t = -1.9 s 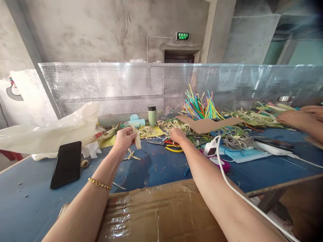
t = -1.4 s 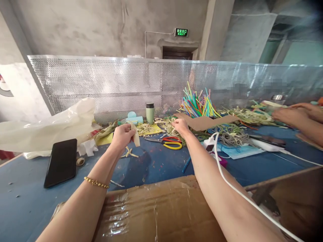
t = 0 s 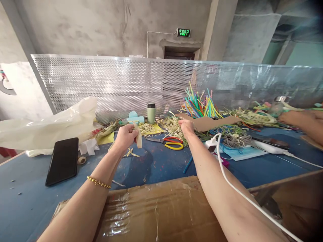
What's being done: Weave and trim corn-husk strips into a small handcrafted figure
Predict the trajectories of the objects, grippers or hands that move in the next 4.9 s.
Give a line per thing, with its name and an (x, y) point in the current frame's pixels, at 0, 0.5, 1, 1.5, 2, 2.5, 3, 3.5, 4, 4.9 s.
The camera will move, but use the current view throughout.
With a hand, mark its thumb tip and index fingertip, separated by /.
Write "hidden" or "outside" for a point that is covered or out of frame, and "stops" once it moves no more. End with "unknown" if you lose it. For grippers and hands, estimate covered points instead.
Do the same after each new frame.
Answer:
short pale corn-husk piece: (139, 138) (139, 139) (140, 139) (140, 140) (141, 141) (141, 141) (141, 142) (109, 143) (109, 147) (110, 154)
tapered greenish corn-husk strip: hidden hidden hidden hidden hidden hidden (169, 109) (154, 128) (145, 135) (141, 124)
left hand: (139, 132)/(139, 132) (140, 134)/(141, 135) (140, 134)/(141, 136) (141, 135)/(142, 136) (141, 135)/(142, 137) (141, 135)/(142, 137) (143, 135)/(143, 137) (115, 136)/(112, 137) (141, 127)/(138, 132) (139, 126)/(139, 126)
right hand: (180, 125)/(177, 122) (177, 130)/(174, 130) (173, 121)/(169, 121) (180, 133)/(178, 132) unknown

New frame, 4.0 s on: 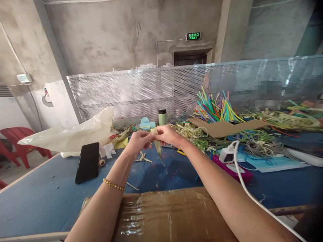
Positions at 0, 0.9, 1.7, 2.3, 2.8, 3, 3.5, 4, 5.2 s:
tapered greenish corn-husk strip: (157, 142) (153, 132) (161, 157) (162, 159) (164, 161) (163, 161) (161, 159) (160, 157) (163, 159)
left hand: (153, 135)/(150, 139) (151, 133)/(151, 134) (156, 161)/(160, 163) (160, 162)/(160, 164) (158, 165)/(160, 167) (158, 165)/(161, 168) (157, 164)/(161, 167) stops
right hand: (151, 138)/(155, 139) (151, 133)/(157, 133) (167, 160)/(166, 162) (165, 164)/(165, 166) (168, 164)/(167, 169) (167, 164)/(166, 168) (168, 162)/(167, 168) (167, 165)/(167, 166) (168, 164)/(169, 167)

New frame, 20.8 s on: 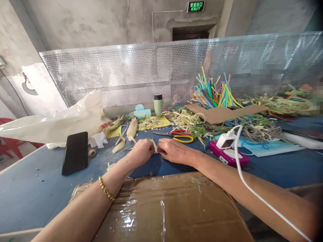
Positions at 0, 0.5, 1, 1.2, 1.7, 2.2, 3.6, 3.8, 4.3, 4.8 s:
right hand: (161, 150)/(161, 154) (160, 150)/(159, 153) (161, 153)/(162, 154) (161, 154)/(162, 155) (161, 151)/(162, 154) (161, 152)/(162, 152) (165, 157)/(161, 160) (163, 155)/(163, 160) (162, 152)/(165, 158) (161, 153)/(161, 154)

